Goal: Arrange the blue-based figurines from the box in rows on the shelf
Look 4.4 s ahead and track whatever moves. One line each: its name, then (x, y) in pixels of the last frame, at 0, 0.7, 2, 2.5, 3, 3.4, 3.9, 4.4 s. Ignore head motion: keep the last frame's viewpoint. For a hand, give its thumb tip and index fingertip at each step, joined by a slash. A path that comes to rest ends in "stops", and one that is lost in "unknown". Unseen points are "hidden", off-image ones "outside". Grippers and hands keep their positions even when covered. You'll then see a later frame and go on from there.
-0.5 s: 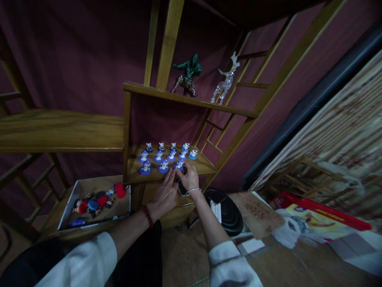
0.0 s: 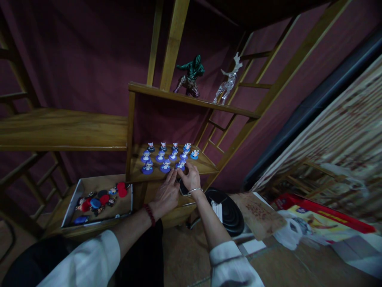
left hand: (175, 192)/(179, 189) (175, 196)/(179, 185) (116, 224)/(123, 214) (97, 218)/(103, 210) (94, 219)/(96, 221) (81, 217)/(85, 214) (77, 216)/(84, 209) (77, 217)/(85, 208)
right hand: (180, 169)/(183, 162) (178, 180)/(183, 171) (123, 212)/(115, 210) (114, 206)/(109, 203) (108, 206)/(103, 203) (102, 210)/(97, 209) (97, 214)/(93, 213) (99, 213)/(95, 213)

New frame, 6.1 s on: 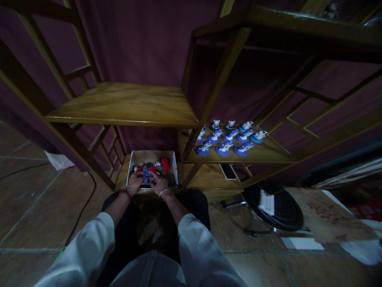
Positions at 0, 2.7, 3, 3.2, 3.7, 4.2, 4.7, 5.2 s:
small white and purple figurine: (146, 180) hidden (157, 176) (157, 175) (157, 176) (164, 176) (163, 178) (160, 182)
round light blue figurine base: (146, 171) hidden hidden (146, 178) (148, 180) (150, 179) (151, 181) (152, 183)

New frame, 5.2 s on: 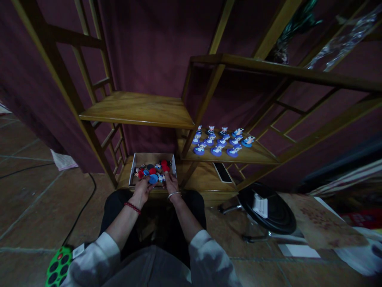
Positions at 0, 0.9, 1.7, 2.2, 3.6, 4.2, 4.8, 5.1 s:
right hand: (166, 172)/(162, 176) (159, 178)/(160, 171) (160, 176)/(161, 168) (158, 176)/(160, 171) (158, 177)/(160, 171) (158, 178)/(158, 171) (157, 179)/(159, 174) (157, 178)/(158, 175)

